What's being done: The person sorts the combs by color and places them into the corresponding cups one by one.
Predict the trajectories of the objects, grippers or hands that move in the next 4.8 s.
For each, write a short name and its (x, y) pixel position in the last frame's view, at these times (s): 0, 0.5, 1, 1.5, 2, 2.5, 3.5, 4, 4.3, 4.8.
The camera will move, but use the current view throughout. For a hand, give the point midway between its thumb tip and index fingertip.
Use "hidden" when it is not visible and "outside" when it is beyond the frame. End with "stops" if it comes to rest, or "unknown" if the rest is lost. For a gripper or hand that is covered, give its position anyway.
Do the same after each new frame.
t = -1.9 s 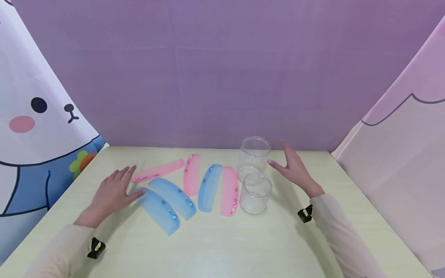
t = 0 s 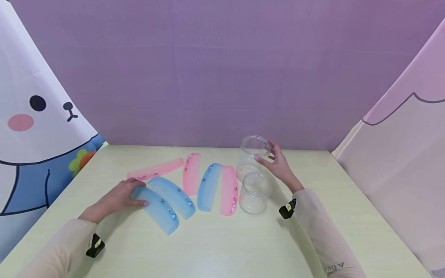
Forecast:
blue plastic comb: (156, 208) (156, 208) (156, 208) (155, 207) (156, 203) (159, 196) (163, 187) (169, 174) (176, 162) (186, 147)
left hand: (145, 196) (144, 195) (144, 196) (141, 194) (140, 186) (145, 176) (155, 160) (159, 149) (163, 140) (175, 127)

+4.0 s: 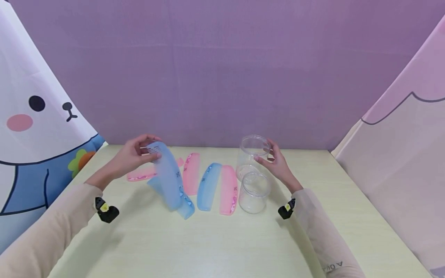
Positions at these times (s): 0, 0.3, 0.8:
blue plastic comb: (169, 174) (176, 161) (186, 147)
left hand: (159, 149) (163, 140) (174, 127)

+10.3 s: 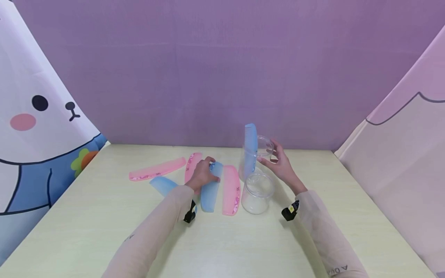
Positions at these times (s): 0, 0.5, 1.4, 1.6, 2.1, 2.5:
blue plastic comb: (211, 187) (210, 184) (213, 170) (214, 165) (217, 148) (222, 135)
left hand: (216, 170) (211, 163) (210, 147) (210, 143) (211, 129) (214, 118)

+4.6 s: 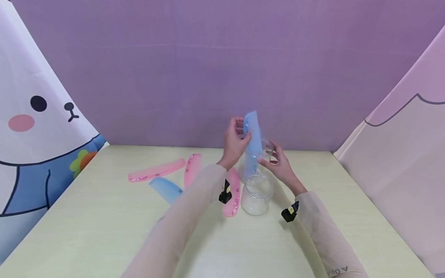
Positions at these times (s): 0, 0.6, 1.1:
blue plastic comb: (253, 138) (253, 148) (253, 152)
left hand: (247, 126) (250, 132) (249, 136)

